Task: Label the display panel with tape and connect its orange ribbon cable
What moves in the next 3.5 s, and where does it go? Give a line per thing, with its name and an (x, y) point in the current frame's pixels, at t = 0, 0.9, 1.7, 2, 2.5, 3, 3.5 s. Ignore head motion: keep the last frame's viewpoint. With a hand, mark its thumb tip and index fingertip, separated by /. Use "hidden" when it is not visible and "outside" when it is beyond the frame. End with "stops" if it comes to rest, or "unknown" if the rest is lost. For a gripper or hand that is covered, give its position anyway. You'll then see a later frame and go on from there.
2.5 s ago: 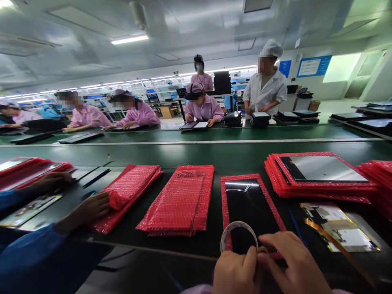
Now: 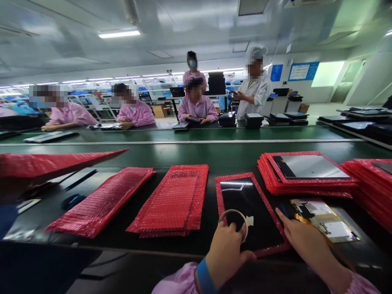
roll of beige masking tape: (233, 226) (212, 237) stops
left hand: (258, 261)/(248, 227) (229, 238)/(231, 231) stops
right hand: (291, 225)/(278, 213) (249, 206)/(258, 218) (251, 208)/(259, 220) stops

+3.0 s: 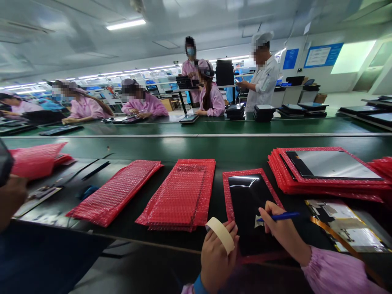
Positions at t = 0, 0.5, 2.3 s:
roll of beige masking tape: (220, 234) (220, 234) (260, 271)
blue pen: (281, 216) (281, 217) (289, 259)
left hand: (234, 237)/(240, 228) (234, 237)/(240, 228) outside
right hand: (260, 208)/(268, 220) (261, 209)/(270, 221) (268, 264)/(261, 249)

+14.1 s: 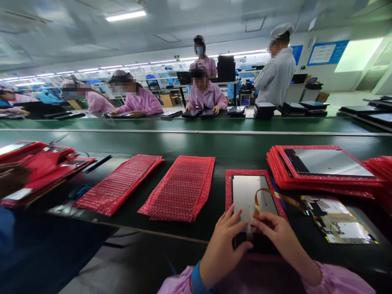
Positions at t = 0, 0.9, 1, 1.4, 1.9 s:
orange ribbon cable: (274, 194) (267, 202) stops
left hand: (249, 245)/(250, 218) (242, 253)/(254, 247) (242, 253)/(254, 247) (242, 252)/(253, 247) (241, 251)/(253, 234)
right hand: (252, 221)/(251, 224) (250, 229)/(246, 230) (250, 228)/(246, 230) (250, 229)/(246, 231) (249, 228)/(249, 235)

